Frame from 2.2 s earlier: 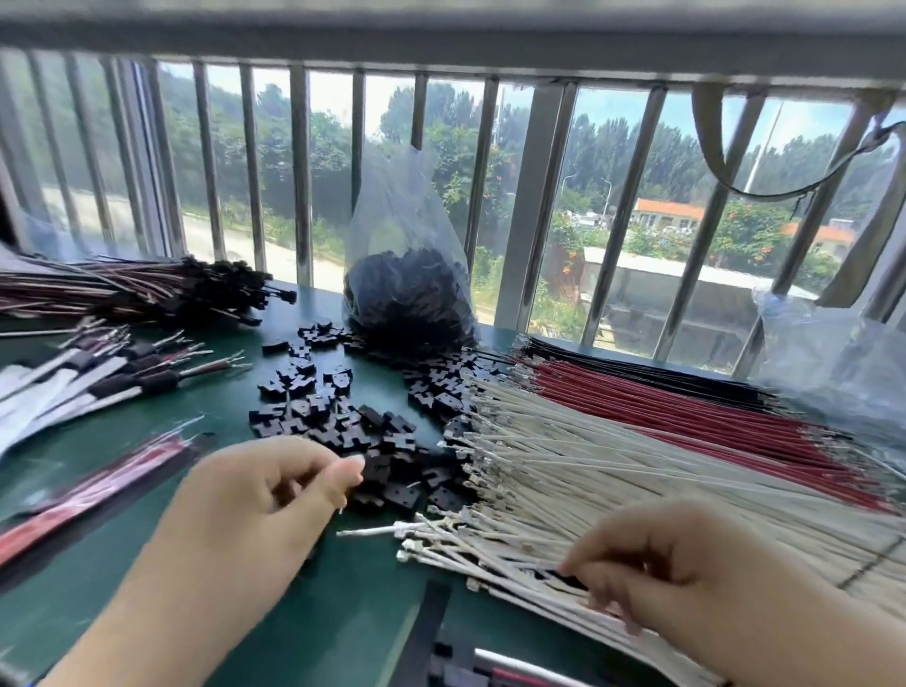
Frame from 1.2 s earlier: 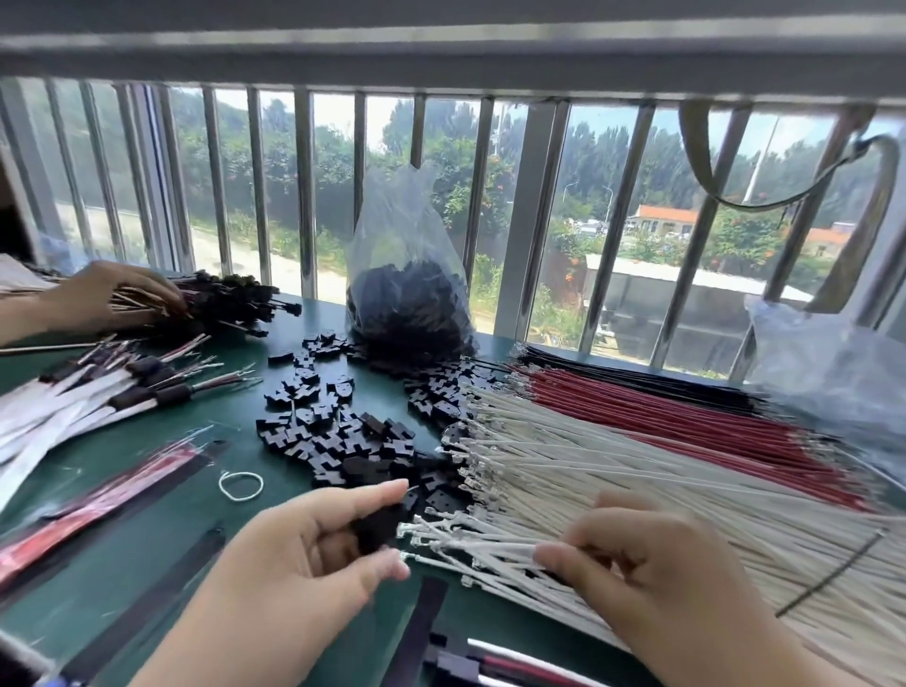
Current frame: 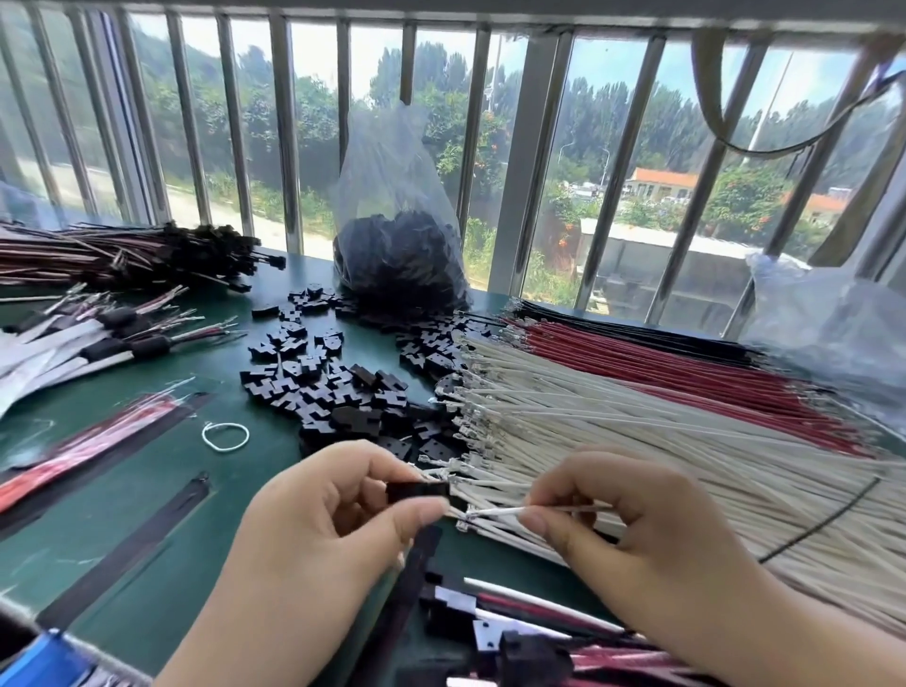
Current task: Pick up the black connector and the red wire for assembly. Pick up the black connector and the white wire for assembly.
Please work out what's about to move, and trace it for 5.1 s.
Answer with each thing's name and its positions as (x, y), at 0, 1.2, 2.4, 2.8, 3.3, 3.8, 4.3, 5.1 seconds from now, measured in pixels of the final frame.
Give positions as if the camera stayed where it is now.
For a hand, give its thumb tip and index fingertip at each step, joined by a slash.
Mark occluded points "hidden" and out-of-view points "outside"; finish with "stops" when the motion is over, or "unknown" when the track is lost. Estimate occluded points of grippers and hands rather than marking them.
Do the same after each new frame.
black connector: (418, 492) (457, 484) (480, 520) (491, 546) (485, 526) (500, 520) (489, 508) (475, 390)
white wire: (580, 509) (602, 505) (624, 525) (625, 548) (598, 549) (630, 560) (636, 538) hidden
left hand: (446, 524)/(424, 496) (467, 504)/(479, 420) (483, 610)/(489, 526) (503, 685)/(493, 572) (504, 565)/(513, 502) (528, 517)/(530, 518) (500, 522)/(499, 546) (470, 371)/(473, 404)
right hand: (521, 529)/(519, 509) (525, 533)/(545, 535) (539, 548)/(548, 547) (538, 568)/(543, 574) (509, 558)/(509, 549) (533, 548)/(548, 554) (556, 431)/(556, 453) (574, 354)/(576, 362)

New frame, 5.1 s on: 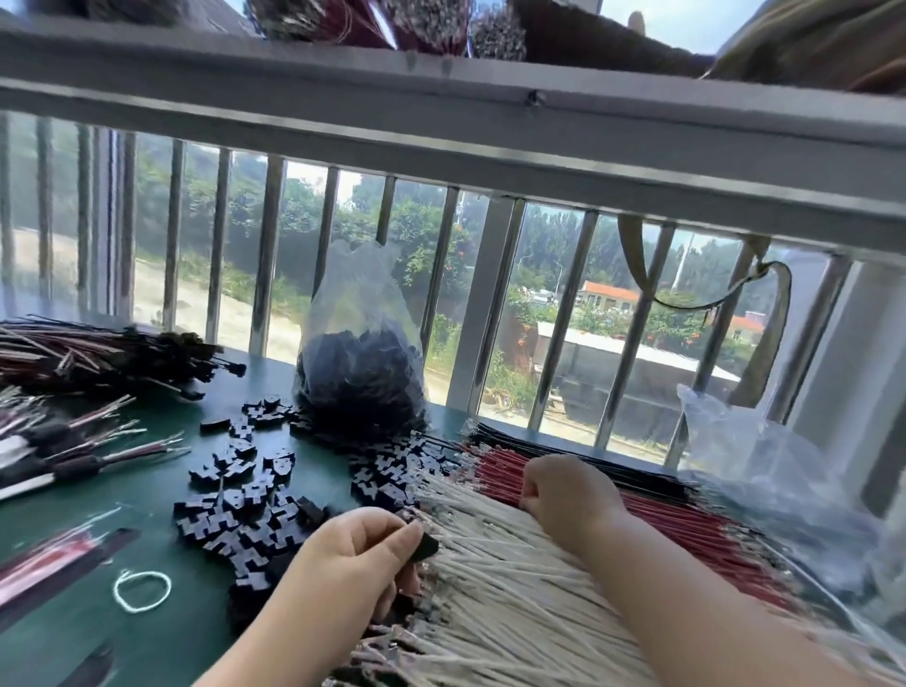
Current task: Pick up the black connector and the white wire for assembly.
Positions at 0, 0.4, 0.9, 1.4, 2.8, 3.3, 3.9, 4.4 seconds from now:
black connector: (423, 545) (418, 559) (436, 580) (442, 580) (443, 577) (440, 582) (450, 591) (461, 613)
red wire: (609, 496) (613, 435) (547, 591) (685, 626) (579, 610) (565, 601) (548, 605) (545, 621)
left hand: (419, 523)/(420, 563) (417, 533)/(420, 564) (438, 552)/(445, 573) (444, 560)/(455, 588) (446, 564)/(450, 604) (444, 562)/(448, 609) (458, 579)/(458, 608) (470, 601)/(468, 618)
right hand: (525, 490)/(526, 498) (581, 422)/(561, 384) (473, 600)/(461, 593) (486, 594)/(458, 574) (507, 592)/(560, 587) (492, 588)/(551, 591) (468, 593)/(483, 584) (467, 613)/(488, 644)

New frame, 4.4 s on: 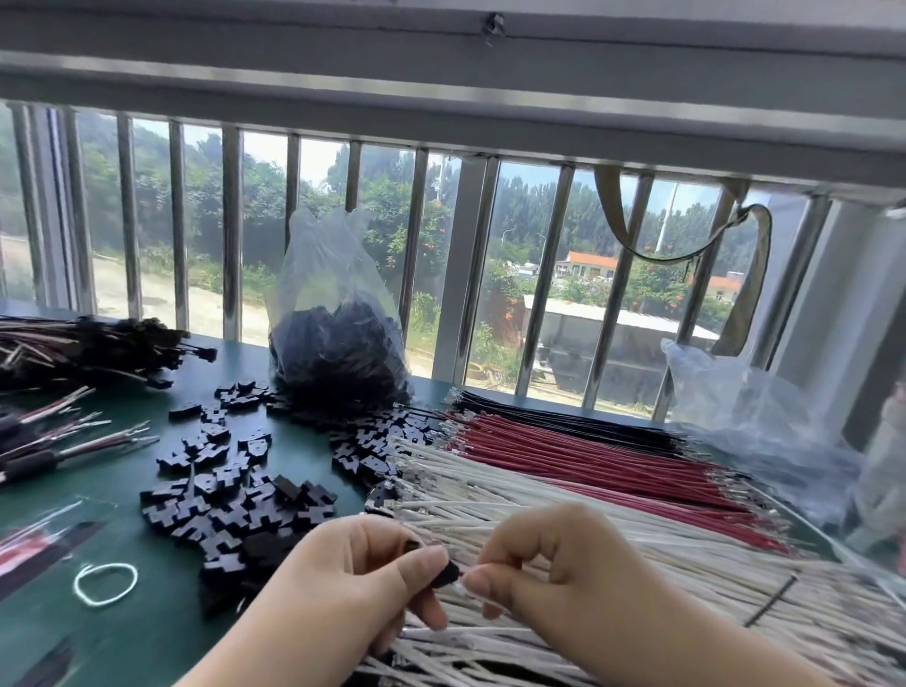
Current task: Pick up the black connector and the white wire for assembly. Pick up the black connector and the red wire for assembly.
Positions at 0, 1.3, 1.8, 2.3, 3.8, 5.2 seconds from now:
black connector: (443, 574) hidden (442, 605) (447, 606) (464, 610) outside
white wire: hidden hidden (566, 647) (532, 648) hidden hidden
red wire: (531, 574) hidden (581, 645) (530, 636) (524, 637) hidden
black wire: hidden hidden (577, 584) (593, 614) (584, 615) hidden

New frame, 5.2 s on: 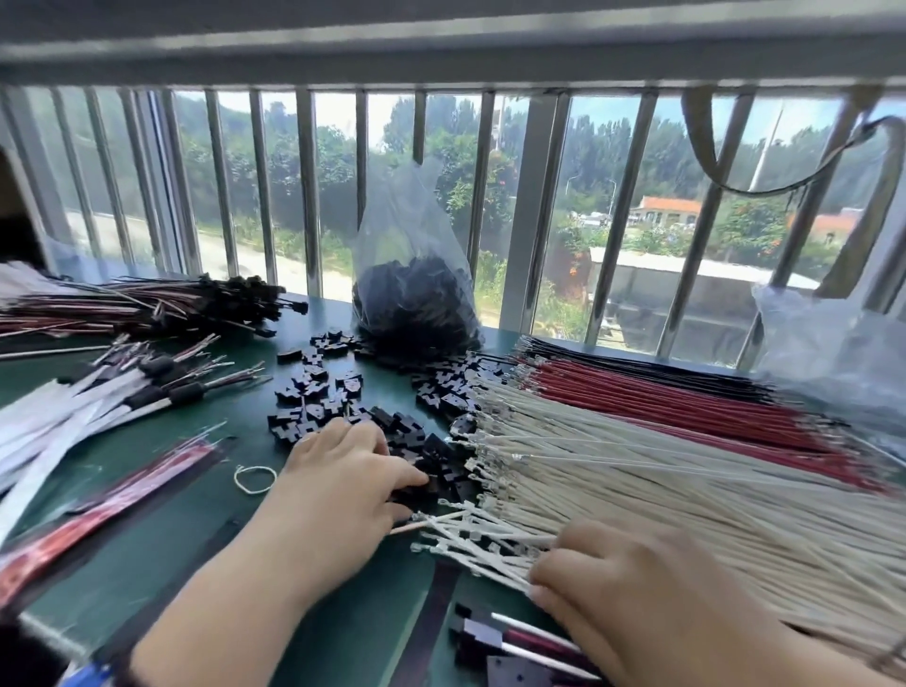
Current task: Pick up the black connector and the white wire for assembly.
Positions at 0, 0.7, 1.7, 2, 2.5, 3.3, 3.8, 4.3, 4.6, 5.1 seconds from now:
black connector: hidden (410, 467) (453, 554) (443, 559) (428, 565) (454, 601) (452, 623) (475, 616) (487, 581) (493, 583)
white wire: hidden (507, 566) (581, 558) (599, 565) (600, 584) (602, 595) (590, 623) (597, 612) (610, 602) (622, 614)
left hand: (426, 489)/(443, 443) (416, 466)/(421, 451) (478, 594)/(496, 519) (484, 595)/(465, 552) (447, 613)/(443, 594) (498, 671)/(505, 572) outside/(484, 623) (517, 657)/(507, 594) (461, 548)/(492, 532) (503, 580)/(507, 555)
right hand: (529, 609)/(562, 625) (533, 574)/(489, 558) (522, 570)/(518, 563) (526, 572)/(523, 561) (528, 573)/(528, 572) (523, 594)/(549, 607) (524, 618)/(544, 639) (522, 609)/(535, 612) (528, 585)/(537, 595) (537, 587)/(543, 597)

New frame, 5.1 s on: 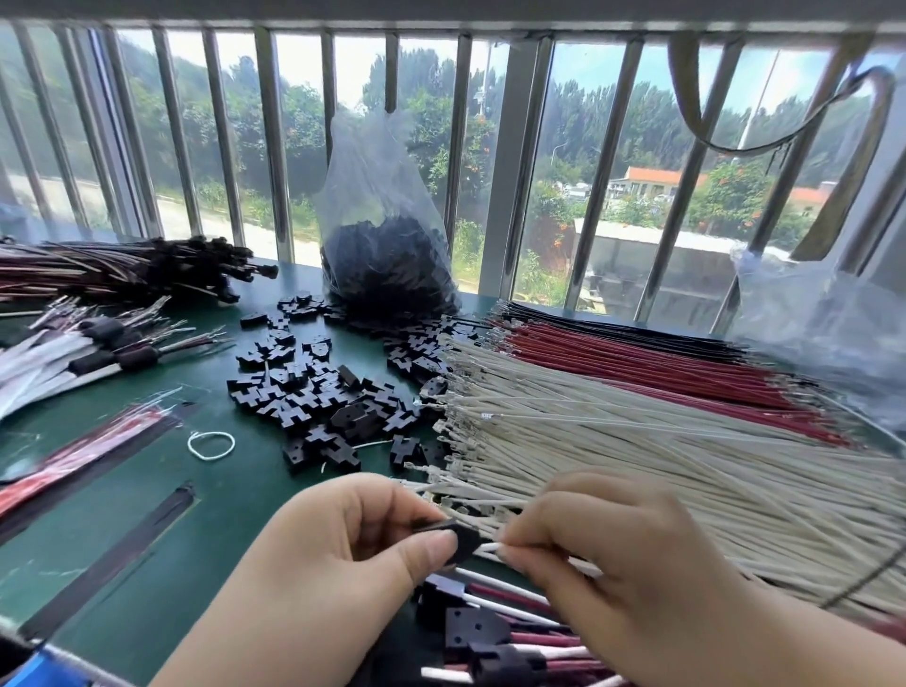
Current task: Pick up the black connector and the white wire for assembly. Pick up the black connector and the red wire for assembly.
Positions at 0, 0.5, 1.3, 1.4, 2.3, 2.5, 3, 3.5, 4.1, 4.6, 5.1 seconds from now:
black connector: (453, 540) (457, 546) (430, 515) (429, 513) (418, 514) (420, 515) (418, 512) (418, 512) (422, 526) hidden hidden
white wire: (583, 567) (588, 571) (582, 524) (579, 526) (545, 521) (543, 519) (534, 521) (539, 527) (527, 537) hidden hidden
red wire: hidden hidden (666, 363) (671, 367) (673, 427) (670, 440) (666, 450) (675, 459) (649, 448) hidden hidden
left hand: (464, 537)/(467, 511) (456, 571)/(456, 549) (450, 530)/(443, 498) (436, 537)/(436, 503) (409, 525)/(420, 486) (425, 496)/(421, 491) (410, 542)/(420, 493) (416, 557)/(420, 501) (431, 565)/(437, 525) unknown
right hand: (498, 542)/(504, 553) (496, 568)/(502, 556) (556, 367)/(558, 373) (563, 346)/(562, 351) (490, 496)/(495, 486) (492, 494)/(479, 488) (485, 503)/(464, 485) (484, 494)/(471, 495) (477, 512)/(462, 494) unknown

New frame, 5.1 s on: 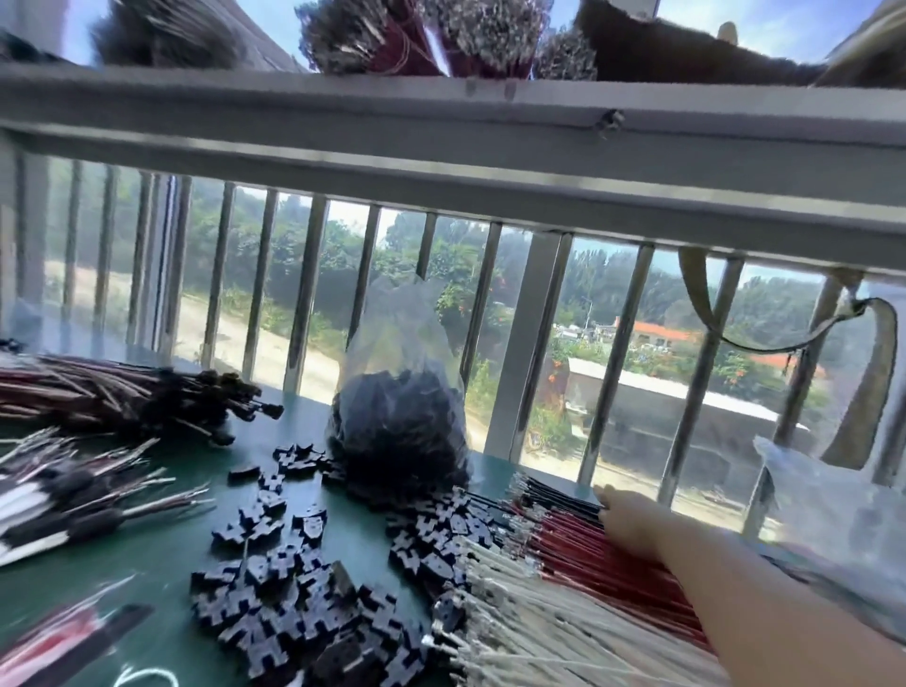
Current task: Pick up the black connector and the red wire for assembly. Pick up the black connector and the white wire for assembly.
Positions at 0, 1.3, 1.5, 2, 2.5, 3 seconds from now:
black wire: hidden (736, 607) outside outside outside outside

